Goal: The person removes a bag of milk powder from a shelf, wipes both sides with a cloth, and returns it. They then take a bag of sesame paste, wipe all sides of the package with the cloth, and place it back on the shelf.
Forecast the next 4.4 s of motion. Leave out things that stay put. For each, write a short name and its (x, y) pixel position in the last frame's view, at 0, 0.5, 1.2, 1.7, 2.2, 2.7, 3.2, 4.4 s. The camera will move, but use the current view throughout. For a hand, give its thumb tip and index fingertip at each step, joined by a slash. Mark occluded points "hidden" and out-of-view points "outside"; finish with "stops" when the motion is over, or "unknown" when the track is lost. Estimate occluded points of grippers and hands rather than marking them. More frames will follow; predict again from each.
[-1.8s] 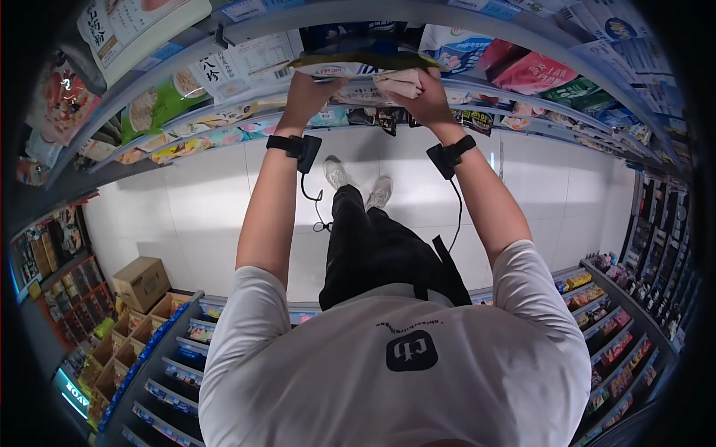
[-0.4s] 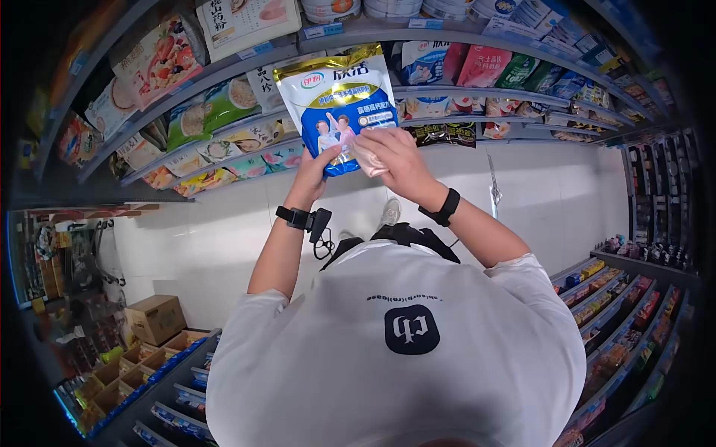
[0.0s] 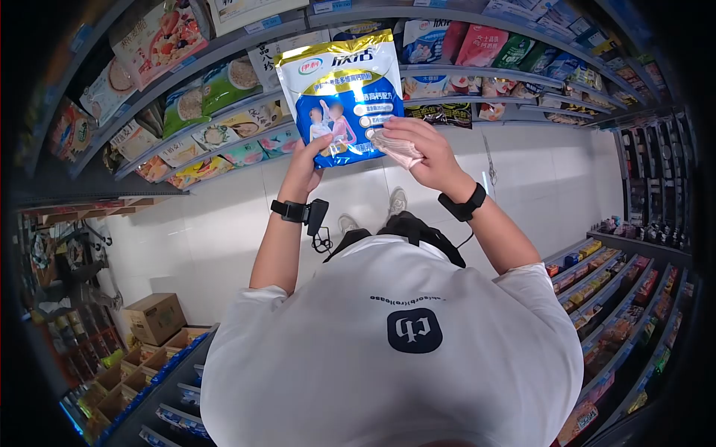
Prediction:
blue, white and gold milk powder bag: (341, 98) (364, 84) (385, 99) (382, 99) (384, 94) (393, 95) (392, 94) (394, 85)
folded pink cloth: (396, 148) (403, 135) (428, 73) (448, 50) (435, 74) (422, 42) (421, 44) (425, 62)
left hand: (330, 137)/(329, 121) (355, 132)/(349, 109) (379, 139)/(370, 118) (375, 138)/(367, 120) (377, 135)/(370, 115) (390, 137)/(379, 117) (390, 141)/(381, 119) (399, 123)/(387, 108)
right hand: (411, 148)/(390, 129) (408, 134)/(396, 115) (436, 76)/(427, 60) (444, 58)/(449, 47) (432, 80)/(430, 64) (423, 55)/(426, 35) (414, 59)/(417, 32) (423, 71)/(428, 49)

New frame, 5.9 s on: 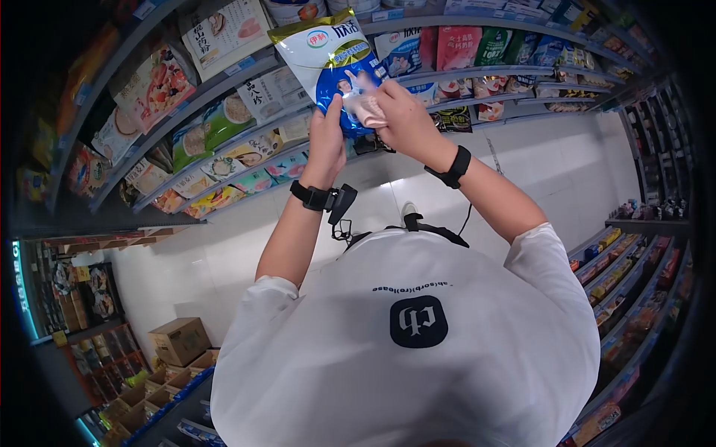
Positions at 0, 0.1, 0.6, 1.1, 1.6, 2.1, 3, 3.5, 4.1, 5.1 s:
blue, white and gold milk powder bag: (336, 69) (342, 68) (345, 92) (344, 94) (352, 98) (358, 94) (385, 112) (391, 100) (391, 110) (379, 109)
folded pink cloth: (367, 110) (354, 137) (358, 144) (365, 146) (404, 86) (380, 136) (404, 69) (413, 54) (432, 74) (414, 81)
left hand: (335, 96)/(346, 91) (335, 95)/(346, 91) (341, 107)/(354, 105) (329, 103)/(342, 98) (328, 108)/(343, 103) (328, 105)/(344, 99) (361, 124)/(362, 112) (350, 127)/(345, 115) (339, 131)/(332, 126) (344, 126)/(358, 130)
right hand: (383, 121)/(371, 101) (369, 133)/(350, 116) (367, 151)/(353, 145) (379, 144)/(357, 133) (403, 98)/(406, 69) (394, 134)/(378, 116) (392, 85)/(389, 72) (402, 68)/(400, 53) (423, 77)/(423, 68) (399, 92)/(393, 71)

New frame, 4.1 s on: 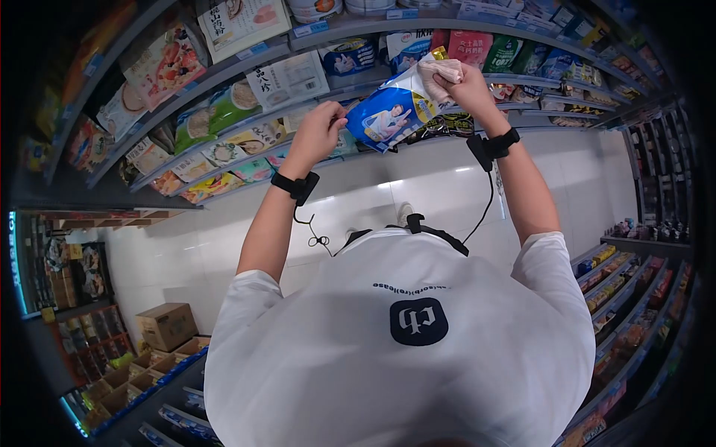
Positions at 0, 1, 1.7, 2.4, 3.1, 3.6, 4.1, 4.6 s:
blue, white and gold milk powder bag: (398, 105) (386, 102) (378, 109) (361, 63) (347, 73) (333, 65) (354, 77) (349, 81)
folded pink cloth: (441, 74) (424, 76) (414, 86) (385, 99) (402, 87) (406, 80) (418, 57) (407, 64)
left hand: (345, 121)/(338, 116) (350, 117)/(363, 122) (348, 118)/(380, 132) (352, 108)/(322, 98) (339, 123)/(345, 104) (332, 110)/(337, 99) (347, 132)/(349, 111) (350, 138)/(349, 115)
right hand: (432, 76)/(432, 67) (408, 86)/(404, 65) (404, 92)/(390, 74) (382, 92)/(375, 85) (396, 82)/(386, 76) (405, 91)/(399, 67) (420, 63)/(418, 38) (408, 73)/(403, 44)

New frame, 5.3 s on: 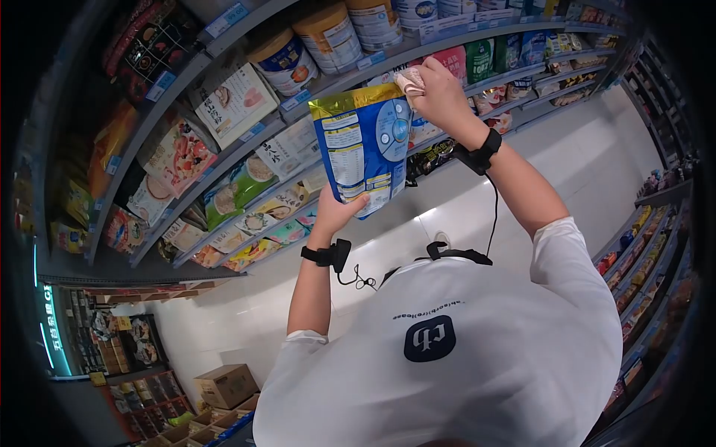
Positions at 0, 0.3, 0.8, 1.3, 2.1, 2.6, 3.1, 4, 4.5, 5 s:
blue, white and gold milk powder bag: (362, 145) (371, 157) (372, 160) (372, 139) (354, 170) (357, 158) (356, 138) (376, 128) (379, 144) (384, 131)
folded pink cloth: (409, 83) (368, 109) (366, 121) (350, 183) (396, 141) (384, 182) (414, 146) (410, 184) (419, 160) (404, 138)
left hand: (368, 197)/(355, 175) (375, 197)/(363, 175) (376, 200)/(366, 180) (376, 194)/(368, 180) (358, 205)/(355, 190) (355, 184)/(360, 177) (354, 160)/(365, 155) (366, 149)/(380, 147) (376, 159)/(391, 162) (411, 170)/(385, 149)
right hand: (408, 89)/(408, 78) (367, 117)/(363, 101) (367, 131)/(357, 107) (361, 182)/(339, 172) (400, 147)/(389, 130) (389, 187)/(376, 168) (417, 152)/(406, 137) (416, 178)/(401, 178) (423, 155)/(413, 152) (387, 149)/(400, 126)

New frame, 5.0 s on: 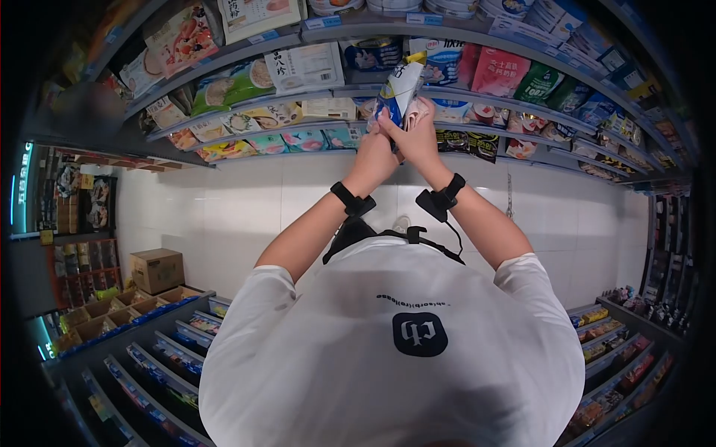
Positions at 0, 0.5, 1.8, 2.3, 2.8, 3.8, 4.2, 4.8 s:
blue, white and gold milk powder bag: (397, 95) (397, 102) (342, 90) (351, 66) (372, 62) stops
folded pink cloth: (415, 113) (448, 116) (403, 90) (397, 66) (392, 75) (387, 89) (461, 220) (397, 183)
left hand: (404, 148)/(389, 113) (352, 121)/(332, 101) (338, 121)/(337, 114) (350, 89)/(346, 81) (353, 71)/(356, 61) (361, 79)/(362, 79) (294, 193)/(296, 193) (263, 268)/(267, 269)
right hand: (390, 115)/(418, 99) (423, 115)/(425, 95) (389, 87)/(401, 81) (385, 68)/(392, 60) (391, 78)/(392, 63) (394, 93)/(389, 80) (457, 214)/(459, 217) (391, 186)/(398, 183)

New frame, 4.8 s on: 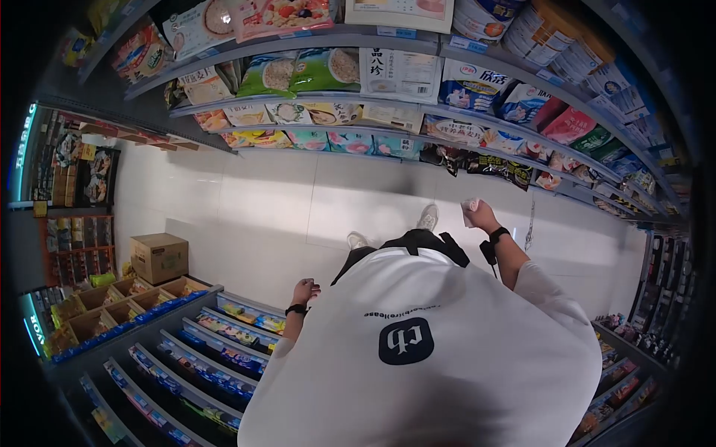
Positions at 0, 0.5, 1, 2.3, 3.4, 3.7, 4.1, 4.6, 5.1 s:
folded pink cloth: (469, 210) (458, 268) (452, 255) (449, 270) hidden hidden (575, 202) (556, 207) (448, 234)
left hand: (313, 280)/(315, 280) (293, 284)/(296, 286) (291, 256)/(295, 256) (295, 264)/(298, 264) (296, 241)/(289, 237) (289, 254)/(289, 260) (265, 269)/(267, 274) (232, 250)/(234, 257) (210, 249)/(213, 255)
right hand: (464, 212)/(469, 209) (451, 273)/(455, 276) (447, 256)/(453, 250) (443, 273)/(448, 275) (462, 232)/(465, 230) (516, 191)/(520, 184) (551, 188)/(549, 192) (477, 208)/(469, 156) (433, 280)/(440, 199)

